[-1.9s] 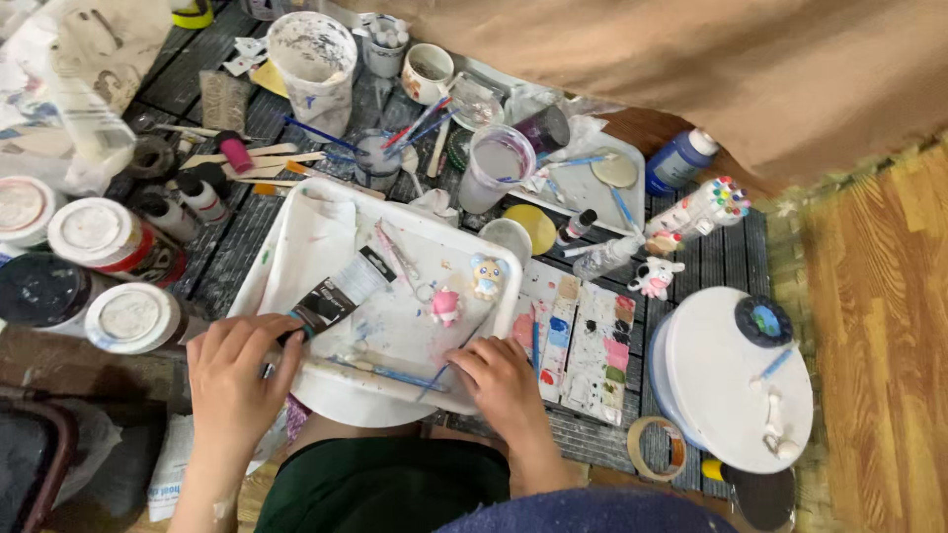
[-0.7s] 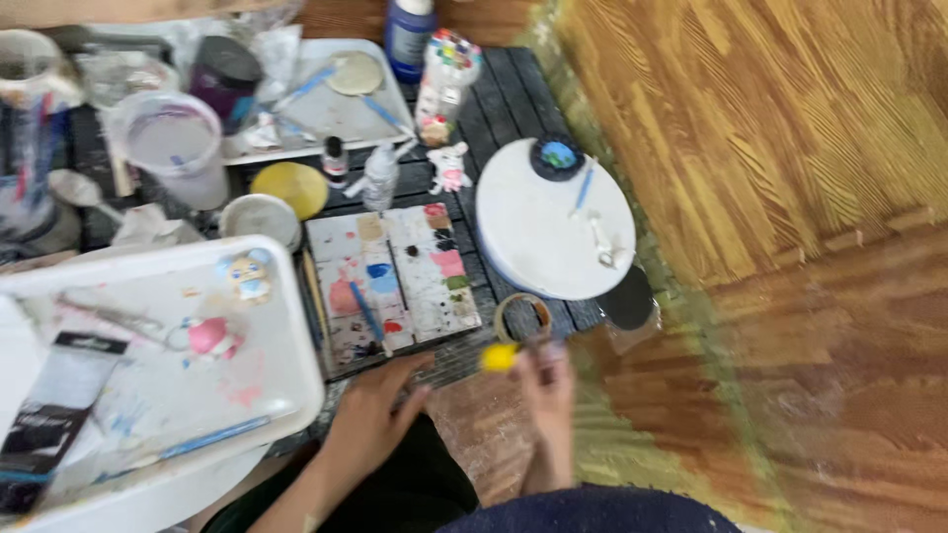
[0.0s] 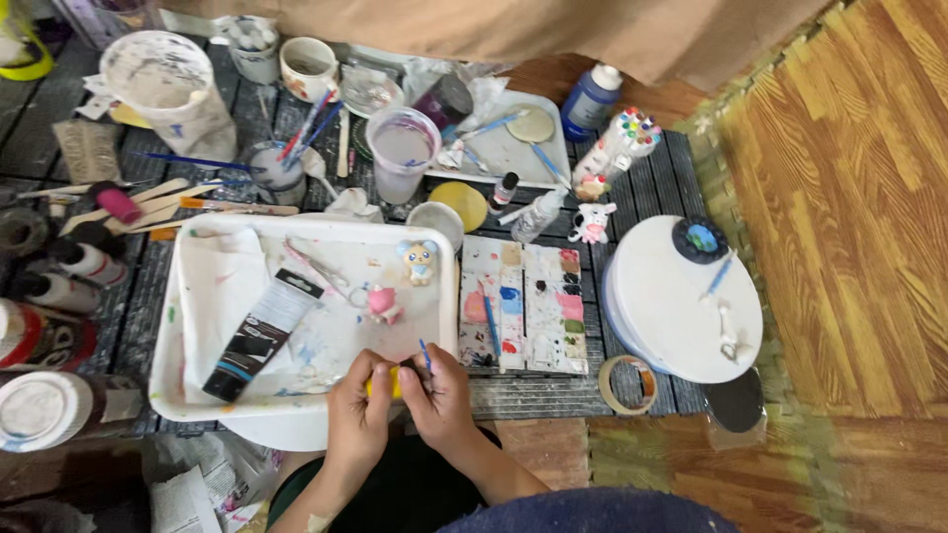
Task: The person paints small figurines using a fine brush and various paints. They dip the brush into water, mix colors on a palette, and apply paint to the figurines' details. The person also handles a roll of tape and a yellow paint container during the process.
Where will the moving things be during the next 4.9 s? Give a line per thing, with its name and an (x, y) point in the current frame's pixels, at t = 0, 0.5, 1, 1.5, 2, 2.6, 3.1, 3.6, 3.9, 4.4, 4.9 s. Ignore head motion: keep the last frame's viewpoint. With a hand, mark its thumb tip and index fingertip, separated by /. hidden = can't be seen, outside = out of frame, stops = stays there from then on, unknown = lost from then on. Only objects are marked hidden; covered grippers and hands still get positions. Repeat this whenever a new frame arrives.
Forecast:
small yellow paint jar: (385, 383) (379, 360) (366, 363) (339, 374) (342, 365) (335, 350) (312, 355) (327, 354) (331, 350) (332, 349) (360, 348)
black paint jar lid: (410, 376) (407, 351) (397, 354) (379, 371) (383, 357) (379, 341) (371, 342) stops
fine blue-handled paintbrush: (427, 357) (445, 327) (437, 336) (417, 384) (424, 334) (404, 319) (497, 352) (448, 378) (438, 379) (443, 375) (505, 346)
left hand: (383, 363)/(392, 373) (381, 342)/(389, 348) (363, 336)/(388, 347) (351, 335)/(359, 389) (349, 332)/(360, 370) (335, 361)/(340, 332) (311, 365)/(323, 333) (323, 362)/(339, 331) (327, 363)/(344, 330) (328, 362)/(345, 329) (344, 363)/(358, 334)
right hand: (398, 373)/(415, 372) (406, 368)/(422, 334) (403, 370)/(402, 322) (388, 383)/(416, 380) (390, 378)/(406, 311) (380, 367)/(382, 316) (527, 326)/(492, 346) (454, 377)/(444, 375) (436, 378)/(431, 373) (451, 371)/(441, 369) (546, 341)/(525, 342)

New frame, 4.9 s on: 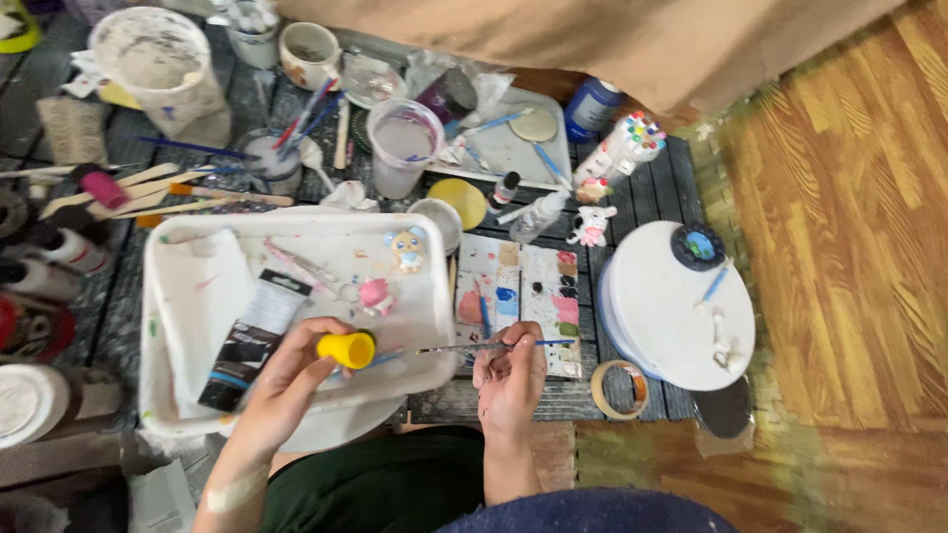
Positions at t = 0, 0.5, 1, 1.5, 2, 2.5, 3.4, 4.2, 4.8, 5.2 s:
small yellow paint jar: (347, 349) (438, 378) stops
fine blue-handled paintbrush: (496, 345) (649, 415) (643, 400) (644, 400) (639, 399) (632, 394) (635, 398) (632, 395) (638, 400) (634, 402)
left hand: (333, 364)/(347, 335) (424, 387)/(440, 366) stops
right hand: (537, 339)/(515, 341) (643, 404)/(634, 400) (635, 389)/(627, 386) (634, 388)/(626, 386) (628, 387)/(621, 383) stops

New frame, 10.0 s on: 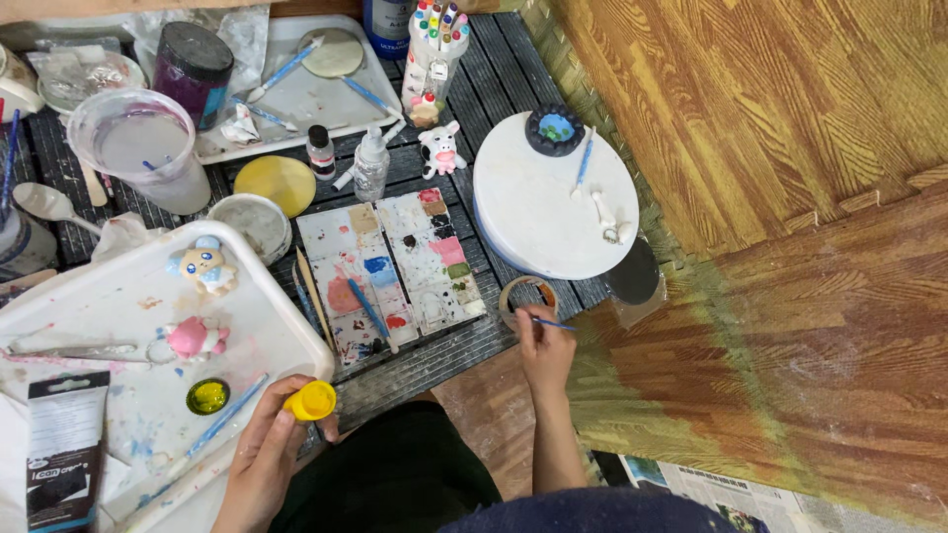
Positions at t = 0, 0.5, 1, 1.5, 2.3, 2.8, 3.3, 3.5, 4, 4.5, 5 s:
small yellow paint jar: (310, 401) (299, 409) (301, 411) (308, 418) (304, 421) (307, 421) (320, 404) (324, 406) stops
fine blue-handled paintbrush: (538, 318) (542, 322) (538, 321) (539, 328) (551, 320) (557, 323) (470, 406) (448, 403) (413, 421) (415, 417) (435, 369)
left hand: (290, 411)/(315, 383) (268, 405)/(308, 390) (269, 408)/(310, 393) (274, 413)/(316, 396) (271, 413)/(311, 398) (280, 420)/(312, 399) (307, 422)/(324, 385) (311, 424)/(325, 386) (313, 431)/(323, 392) stops
right hand: (522, 311)/(525, 311) (528, 312)/(526, 312) (527, 314)/(520, 314) (528, 320)/(523, 318) (544, 312)/(537, 312) (558, 315)/(548, 314) (472, 414)/(470, 397) (443, 409)/(442, 395) (402, 423)/(402, 412) (403, 422)/(403, 409) (446, 358)/(436, 363)

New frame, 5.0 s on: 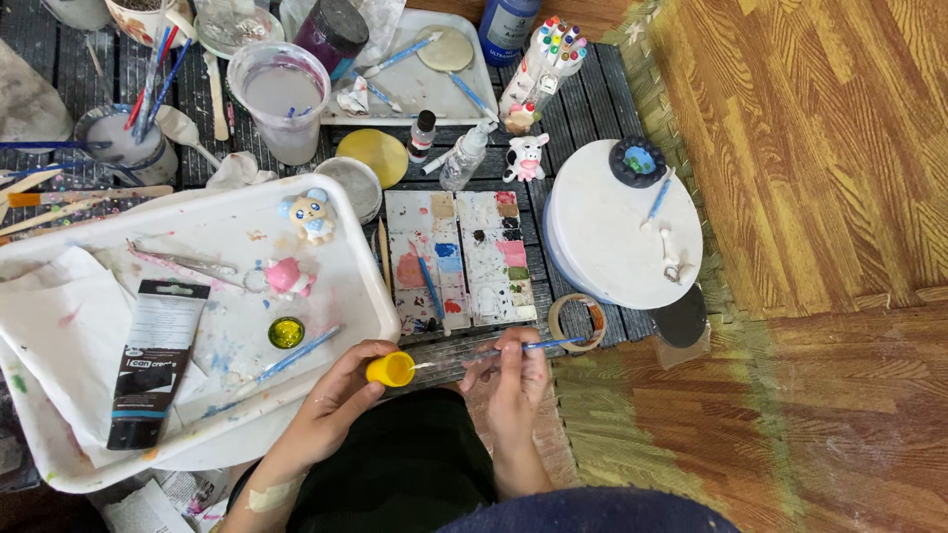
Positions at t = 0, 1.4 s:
fine blue-handled paintbrush: (501, 352) (489, 378)
right hand: (513, 344)/(502, 347) (488, 379)/(481, 370)

